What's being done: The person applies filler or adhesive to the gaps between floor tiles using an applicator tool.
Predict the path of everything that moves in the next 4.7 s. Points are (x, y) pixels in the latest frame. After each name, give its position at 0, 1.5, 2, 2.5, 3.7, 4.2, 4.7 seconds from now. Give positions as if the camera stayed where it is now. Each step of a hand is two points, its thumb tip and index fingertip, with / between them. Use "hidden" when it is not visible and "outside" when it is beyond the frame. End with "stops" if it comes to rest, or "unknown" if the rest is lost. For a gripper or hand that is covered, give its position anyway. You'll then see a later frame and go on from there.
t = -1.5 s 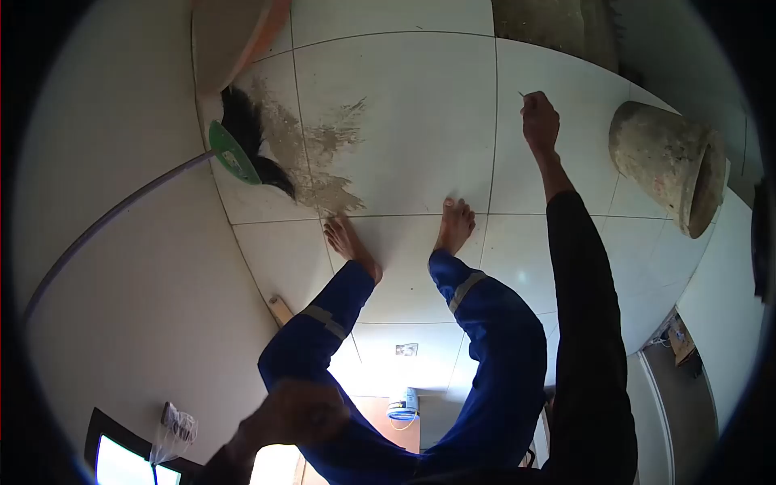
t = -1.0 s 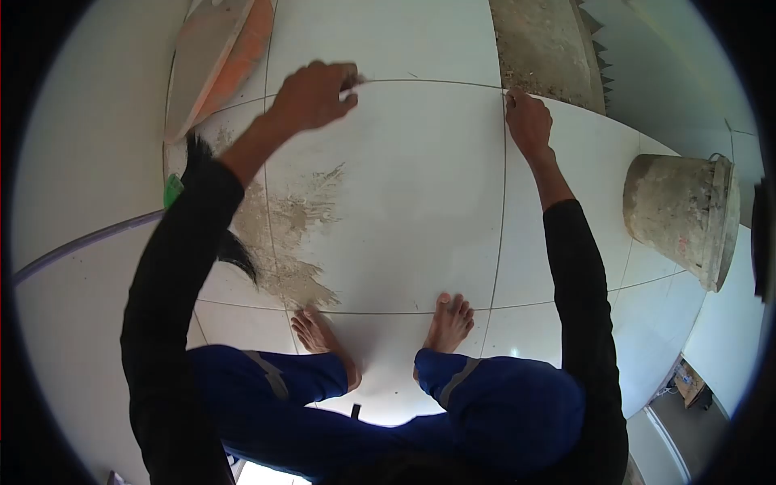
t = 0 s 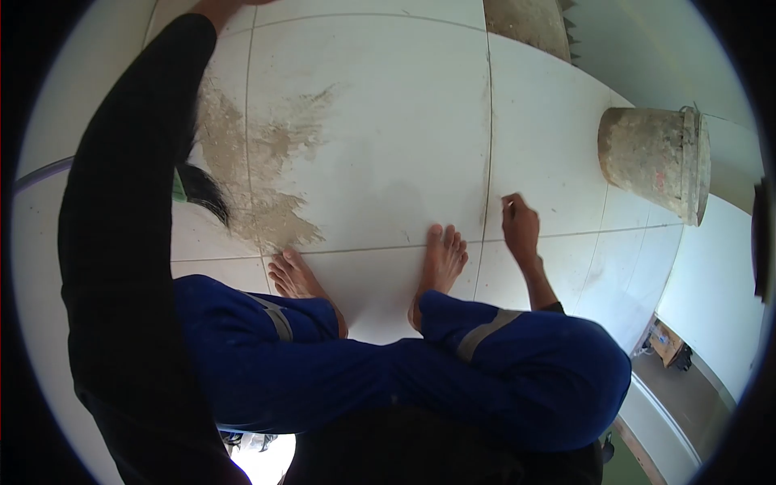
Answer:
small thin metal applicator tool: (501, 199) hidden hidden (493, 65) (490, 35) hidden hidden

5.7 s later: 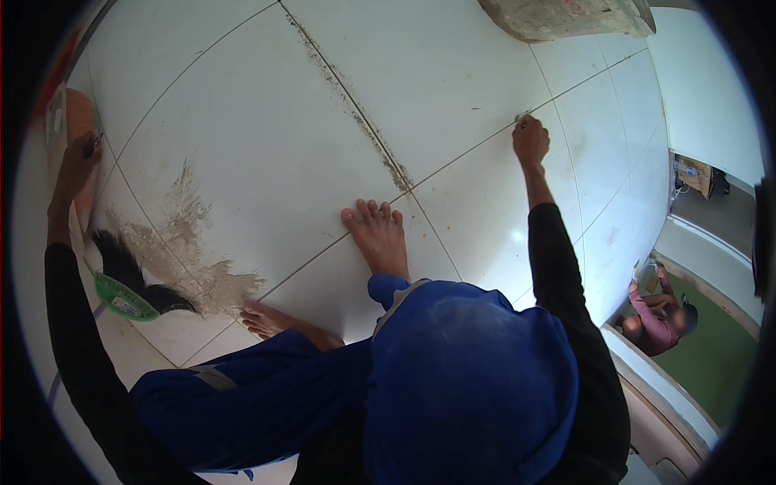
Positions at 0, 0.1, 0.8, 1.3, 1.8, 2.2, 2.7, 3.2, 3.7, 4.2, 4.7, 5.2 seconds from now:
small thin metal applicator tool: (519, 118) (502, 131) (486, 146) (407, 164) (350, 99) (440, 244) (410, 185) (445, 248) (413, 193) (434, 231) (426, 221) (408, 190)
dark-handled cutter tool: (92, 144) (97, 129) (95, 131) (101, 117) (89, 148) (95, 141) (88, 151) (85, 160) (93, 149) (96, 166) (92, 154) (109, 137)
left hand: (96, 149)/(92, 147) (102, 134)/(97, 132) (101, 132)/(97, 130) (107, 122)/(100, 120) (93, 151)/(89, 146) (101, 144)/(94, 145) (93, 154)/(89, 146) (94, 146)/(91, 134) (100, 153)/(97, 149) (103, 167)/(99, 168) (100, 156)/(97, 155) (113, 142)/(112, 135)
right hand: (520, 121)/(520, 122) (504, 134)/(503, 135) (485, 148)/(484, 150) (411, 165)/(412, 167) (356, 104)/(360, 106) (442, 247)/(438, 239) (420, 190)/(422, 190) (448, 251)/(448, 248) (416, 199)/(421, 201) (436, 234)/(439, 236) (423, 218)/(424, 221) (418, 202)/(418, 206)

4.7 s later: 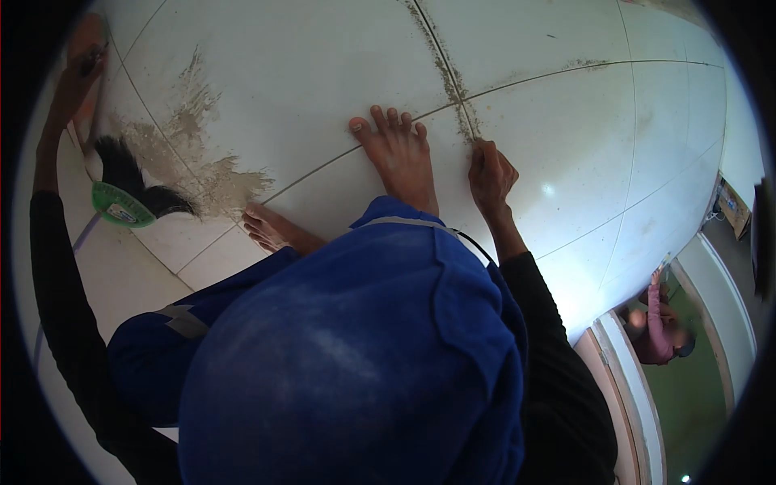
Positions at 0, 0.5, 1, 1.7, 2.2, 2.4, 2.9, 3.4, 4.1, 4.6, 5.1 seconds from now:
small thin metal applicator tool: (474, 141) (461, 100) (470, 130) (475, 143) (473, 132) (471, 125) (474, 132) (469, 117) (462, 106) (475, 135) (524, 239)
dark-handled cutter tool: (92, 61) (112, 40) (111, 49) (106, 42) (113, 56) (107, 49) (108, 64) (116, 47) (105, 48) (97, 63) hidden
left hand: (100, 60)/(97, 61) (116, 43)/(115, 36) (117, 53)/(118, 42) (112, 47)/(112, 33) (116, 54)/(116, 41) (115, 54)/(115, 44) (113, 64)/(112, 56) (121, 53)/(121, 44) (109, 53)/(110, 41) (102, 68)/(102, 53) unknown
right hand: (471, 137)/(472, 141) (469, 117)/(469, 121) (473, 132)/(475, 138) (476, 146)/(478, 151) (474, 135)/(476, 140) (474, 127)/(475, 131) (475, 136)/(478, 141) (470, 120)/(474, 125) (467, 113)/(472, 117) (477, 143)/(481, 148) (524, 241)/(529, 244)

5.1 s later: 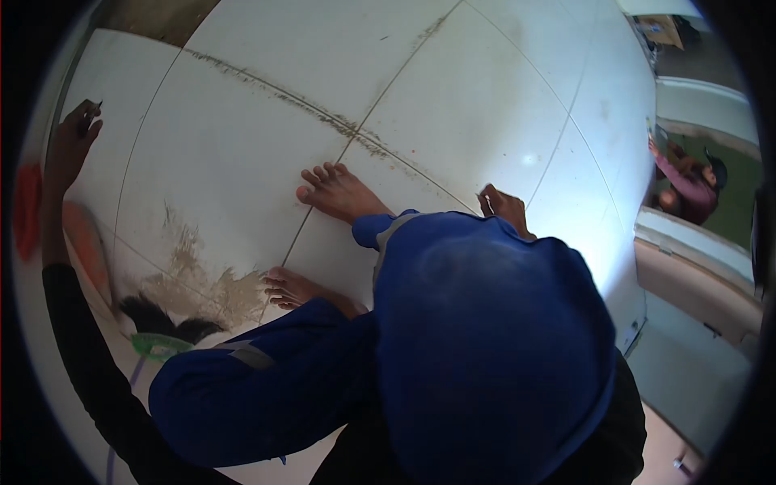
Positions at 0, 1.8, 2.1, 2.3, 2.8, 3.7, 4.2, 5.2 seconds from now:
small thin metal applicator tool: (480, 194) (553, 160) (544, 194) (537, 220) (507, 252) (509, 241) (544, 263) (519, 241)
dark-handled cutter tool: (89, 119) hidden hidden (485, 13) outside outside hidden hidden
left hand: (96, 123)/(93, 114) (566, 56)/(565, 42) unknown
right hand: (482, 196)/(487, 195) (556, 161)/(555, 159) unknown

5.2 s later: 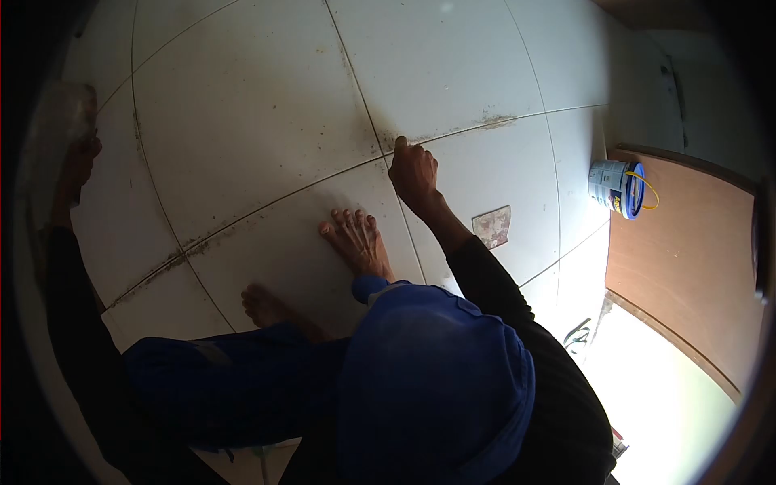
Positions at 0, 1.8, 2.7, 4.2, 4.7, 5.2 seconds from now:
small thin metal applicator tool: (395, 144) (347, 143) (124, 53) (131, 123) (127, 120) (123, 87)
left hand: (96, 141)/(92, 143) (65, 229)/(60, 228) (99, 234)/(93, 238) stops
right hand: (413, 150)/(415, 150) (344, 141)/(350, 136) (122, 52)/(127, 51) (134, 131)/(137, 128) (123, 121)/(131, 119) (120, 86)/(127, 80)

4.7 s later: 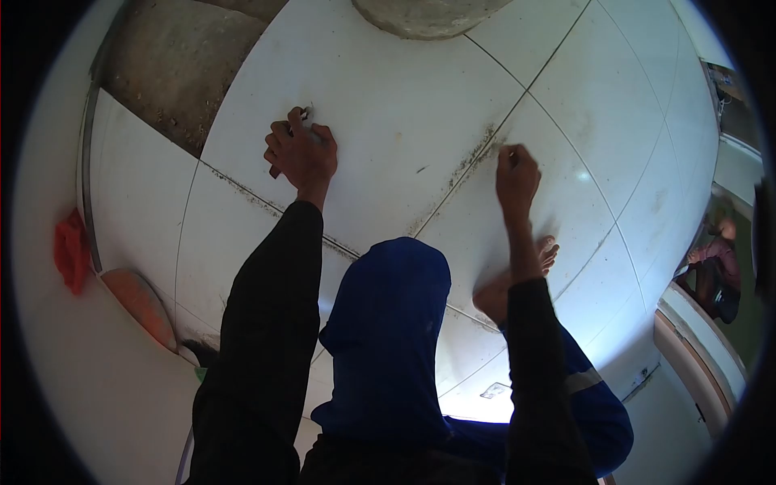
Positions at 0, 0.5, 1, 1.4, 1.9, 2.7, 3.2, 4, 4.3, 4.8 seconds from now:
small thin metal applicator tool: (503, 148) (507, 71) (605, 200) (616, 224) (577, 154) (629, 205) (544, 316) (624, 307) (649, 277) hidden
dark-handled cutter tool: (290, 139) (294, 136) (296, 136) (297, 136) (302, 133) (301, 123) (299, 124) (374, 153) (329, 166) outside
left hand: (315, 127)/(298, 112) (317, 127)/(302, 110) (317, 125)/(301, 111) (315, 125)/(299, 110) (318, 126)/(303, 111) (318, 126)/(299, 109) (315, 126)/(296, 111) (398, 149)/(372, 148) (384, 158)/(367, 165) unknown
right hand: (504, 147)/(504, 153) (511, 70)/(515, 74) (605, 199)/(605, 205) (623, 224)/(629, 224) (582, 158)/(586, 157) (631, 205)/(630, 206) (547, 323)/(547, 326) (626, 311)/(627, 301) (649, 277)/(644, 284) unknown

